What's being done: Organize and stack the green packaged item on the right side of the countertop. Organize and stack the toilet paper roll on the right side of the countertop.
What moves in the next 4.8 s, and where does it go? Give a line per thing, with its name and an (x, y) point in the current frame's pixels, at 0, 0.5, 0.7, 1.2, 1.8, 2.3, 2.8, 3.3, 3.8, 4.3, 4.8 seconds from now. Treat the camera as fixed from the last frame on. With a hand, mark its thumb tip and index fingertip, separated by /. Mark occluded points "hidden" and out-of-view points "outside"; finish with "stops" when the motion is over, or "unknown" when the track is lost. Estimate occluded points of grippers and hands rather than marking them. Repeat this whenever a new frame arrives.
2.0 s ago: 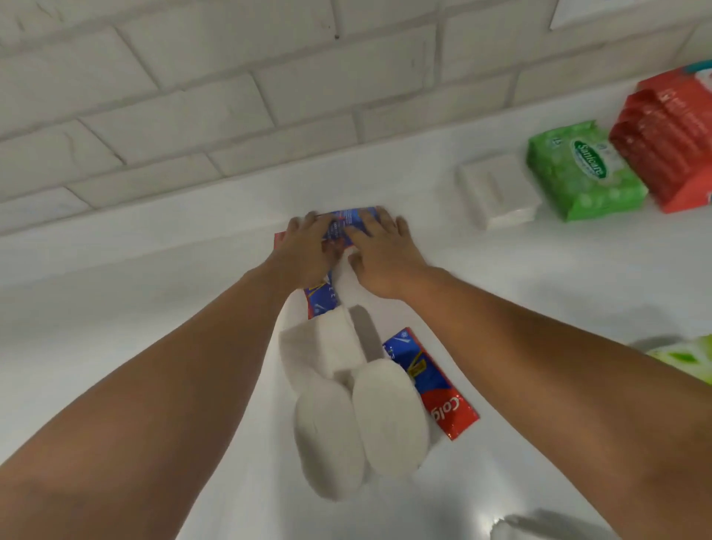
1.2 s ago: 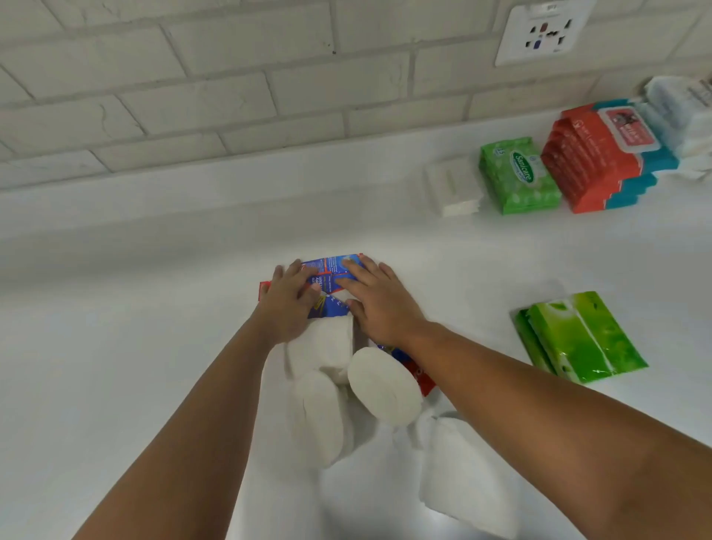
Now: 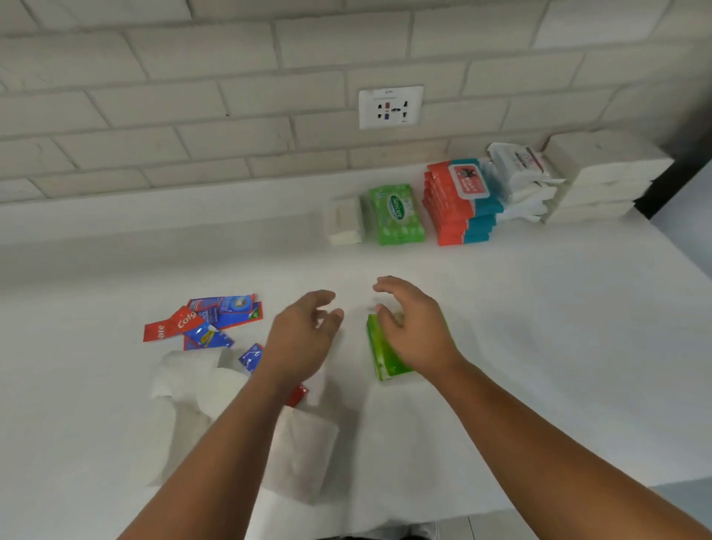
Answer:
green tissue pack stack: (386, 347) (405, 339) (385, 329) (303, 273) (285, 222) (286, 211) (287, 211) (286, 219) stops
white toilet paper roll: (300, 453) (300, 453) (300, 453) (300, 453) (300, 453) (300, 453) (300, 453) (300, 453) (300, 453) (301, 451) (373, 416)
left hand: (337, 309)/(333, 294) (393, 347)/(393, 339) (371, 340)/(371, 332) (284, 290)/(293, 289) (265, 230)/(276, 230) (267, 221)/(275, 225) (270, 223)/(278, 227) (257, 216)/(249, 211) (257, 362)/(260, 351) (289, 467)/(256, 460) (396, 430)/(362, 390)
right hand: (382, 307)/(374, 288) (431, 345)/(416, 331) (412, 333)/(397, 315) (327, 282)/(311, 270) (302, 231)/(297, 221) (304, 224)/(297, 218) (300, 227)/(297, 214) (289, 221)/(279, 201) (296, 386)/(288, 360) (336, 465)/(313, 421) (382, 425)/(374, 385)

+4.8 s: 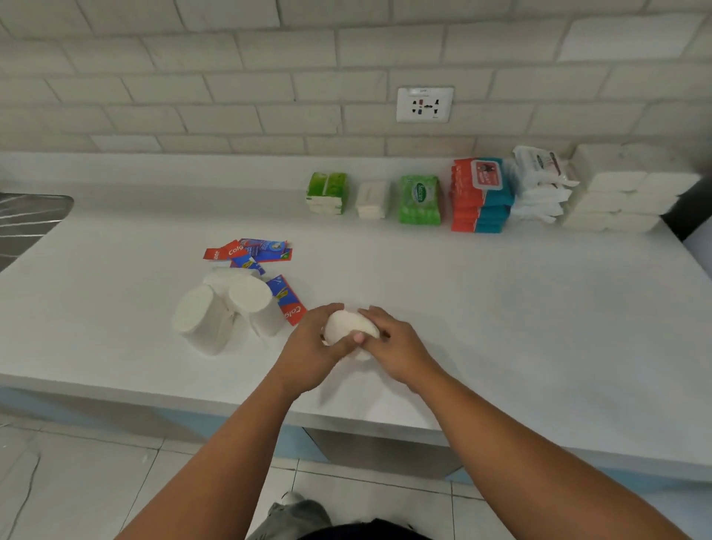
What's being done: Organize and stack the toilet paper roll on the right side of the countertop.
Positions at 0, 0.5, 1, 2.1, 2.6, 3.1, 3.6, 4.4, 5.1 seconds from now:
white toilet paper roll: (350, 331) (373, 303) hidden hidden (363, 300) (372, 296) (386, 287) (374, 293) (374, 293)
white toilet paper roll: (256, 303) (256, 303) hidden (295, 280) (335, 261) (339, 301) (355, 290) (345, 284) (345, 284)
white toilet paper roll: (204, 318) (204, 318) (204, 318) (204, 318) (204, 318) (204, 318) (204, 318) (203, 307) (236, 272)
left hand: (360, 333)/(345, 306) (373, 326)/(356, 274) (287, 279)/(291, 250) (266, 289)/(284, 248) (343, 273)/(337, 230) (347, 326)/(339, 280) (364, 316)/(347, 258) (215, 321)/(196, 287) (224, 274)/(234, 243)
right hand: (352, 331)/(357, 309) (381, 299)/(378, 302) (320, 284)/(331, 266) (308, 272)/(314, 253) (369, 249)/(379, 229) (367, 292)/(374, 277) (378, 278)/(396, 261) (228, 301)/(221, 283) (248, 281)/(255, 255)

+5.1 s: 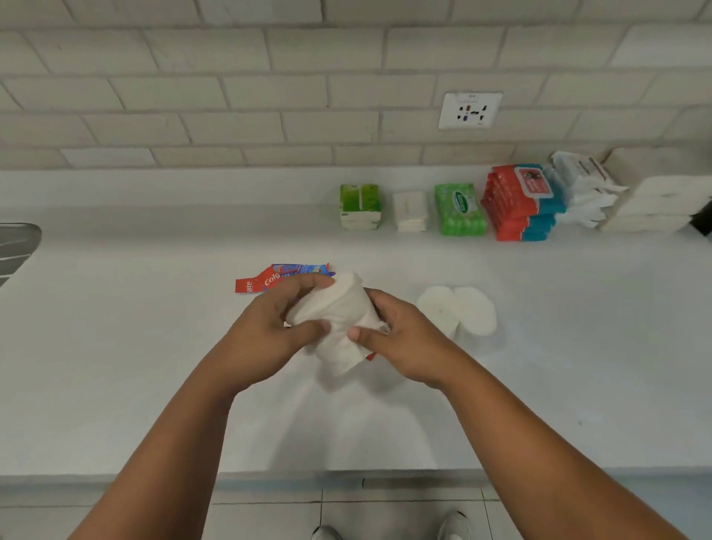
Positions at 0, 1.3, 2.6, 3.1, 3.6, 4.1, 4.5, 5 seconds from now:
white toilet paper roll: (476, 312) (476, 312) (476, 312) (476, 312) (476, 312) (476, 312) (483, 335) (497, 321)
white toilet paper roll: (437, 311) (437, 311) (437, 311) (437, 311) (437, 311) (437, 311) (452, 339) (465, 326)
white toilet paper roll: (336, 320) (496, 285) (496, 277) (496, 277) (496, 277) (497, 284) (484, 280) (495, 278)
white toilet paper roll: (284, 322) (284, 322) (285, 324) (336, 288) (418, 262) (444, 287) (442, 285) (449, 281)
left hand: (329, 326)/(332, 285) (504, 323)/(499, 256) (274, 323)/(264, 316) (342, 331)/(325, 259) (439, 297)/(418, 229) (460, 315)/(445, 256) (473, 327)/(445, 273) (484, 292)/(449, 260)
right hand: (350, 328)/(347, 295) (512, 288)/(488, 275) (288, 332)/(305, 303) (324, 272)/(323, 266) (445, 231)/(454, 206) (520, 258)/(519, 243) (496, 274)/(483, 263) (529, 274)/(496, 260)

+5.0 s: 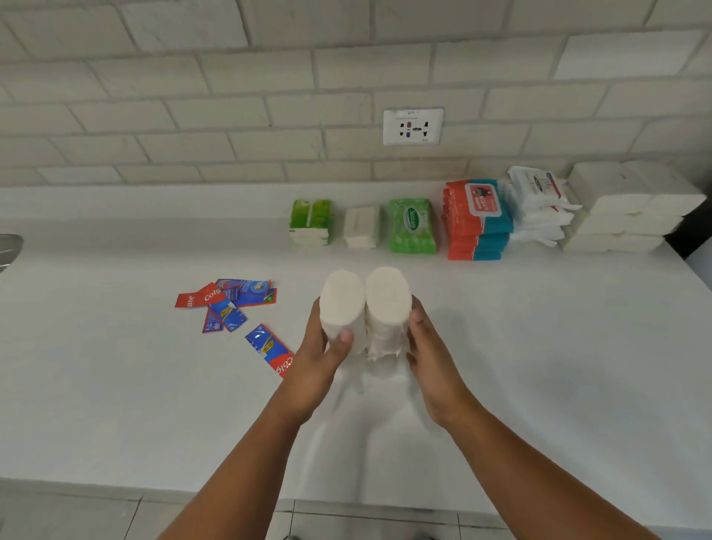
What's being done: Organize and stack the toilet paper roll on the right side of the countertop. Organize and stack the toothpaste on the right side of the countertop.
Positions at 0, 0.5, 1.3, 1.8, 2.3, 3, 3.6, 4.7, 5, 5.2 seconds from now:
white toilet paper roll: (385, 352) (365, 307) (254, 249) (257, 230) (268, 224) stops
white toilet paper roll: (353, 356) (339, 316) (235, 251) (238, 229) (248, 223) stops
white toilet paper roll: (388, 306) (358, 264) (246, 205) (252, 186) (260, 179) stops
white toilet paper roll: (343, 308) (325, 273) (218, 208) (226, 187) (236, 179) stops
Colgate toothpaste sachet: (260, 298) (260, 298) (260, 298) (260, 298) (260, 298) (260, 298) (260, 298) (309, 326) (300, 330) (259, 336)
Colgate toothpaste sachet: (245, 287) (245, 287) (245, 287) (245, 287) (245, 287) (240, 254) (229, 280) (253, 351) (245, 377) (234, 390)
left hand: (357, 324)/(340, 287) (322, 275)/(323, 260) (209, 206)/(232, 210) (213, 180)/(236, 189) (225, 174)/(242, 179) (229, 256)/(229, 247) (224, 286)/(217, 271) (259, 349)/(252, 351) (255, 374)/(236, 366) (238, 334)/(239, 346)
right hand: (407, 307)/(396, 287) (365, 262)/(352, 256) (245, 201)/(246, 197) (251, 178)/(253, 178) (259, 171)/(265, 173) (235, 239)/(235, 225) (237, 289)/(240, 276) (310, 324)/(318, 321) (300, 325)/(308, 330) (262, 325)/(270, 339)

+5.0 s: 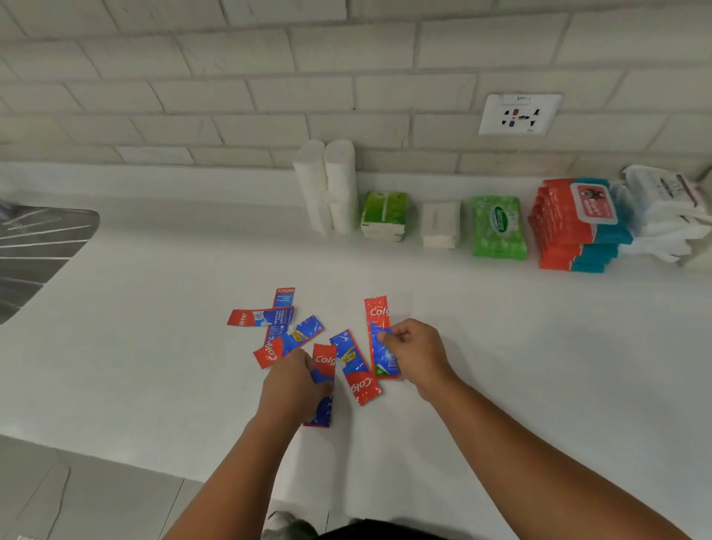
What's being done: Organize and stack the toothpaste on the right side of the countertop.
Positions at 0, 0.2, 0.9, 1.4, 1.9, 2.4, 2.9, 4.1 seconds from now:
Colgate toothpaste sachet: (355, 367) (355, 367) (355, 367) (362, 370) (325, 368) (284, 381) (291, 386) (283, 392)
Colgate toothpaste sachet: (380, 336) (343, 342) (286, 377) (286, 387) (273, 414) (273, 414) hidden hidden
Colgate toothpaste sachet: (322, 381) (315, 397) (299, 383) (293, 397) stops
left hand: (331, 378)/(311, 367) (321, 337)/(319, 349) (289, 368)/(279, 382) (293, 375)/(281, 368) (310, 364)/(321, 347) (272, 372)/(271, 378) (285, 383)/(273, 378) (270, 309)/(266, 307)
right hand: (380, 331)/(389, 338) (345, 330)/(353, 346) (321, 379)/(320, 378) (360, 379)/(372, 374) (326, 364)/(318, 360) (309, 402)/(319, 359) (309, 403)/(316, 358) (296, 324)/(295, 321)

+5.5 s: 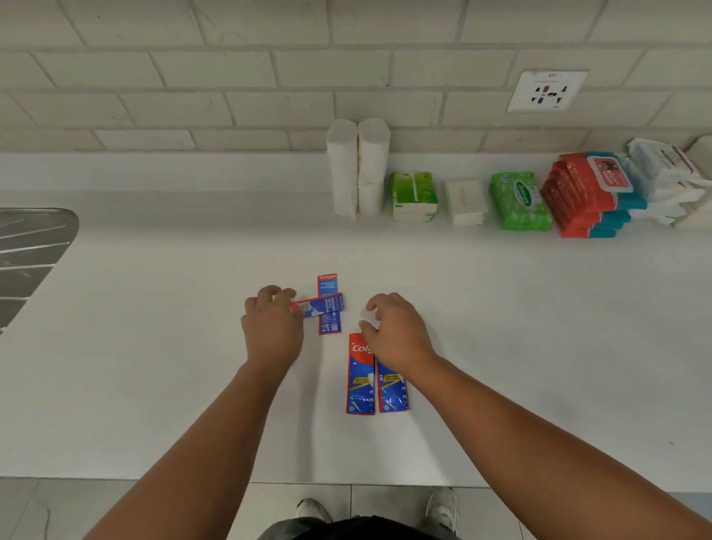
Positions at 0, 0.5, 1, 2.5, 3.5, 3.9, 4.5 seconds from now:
Colgate toothpaste sachet: (314, 306) (296, 300) (344, 327) (394, 370) (398, 383) (398, 383) (392, 369)
Colgate toothpaste sachet: (328, 292) (328, 292) (328, 292) (328, 292) (380, 311) (382, 335) (358, 373)
left hand: (296, 308)/(288, 294) (296, 303)/(293, 307) (334, 305)/(337, 310) (359, 331)/(351, 335) (370, 331)/(376, 320) (370, 336)/(364, 329) (352, 363)/(342, 368)
right hand: (360, 318)/(368, 305) (317, 304)/(314, 278) (349, 341)/(367, 353) (399, 367)/(407, 359) (389, 308)/(382, 317) (399, 322)/(393, 335) (384, 359)/(395, 332)

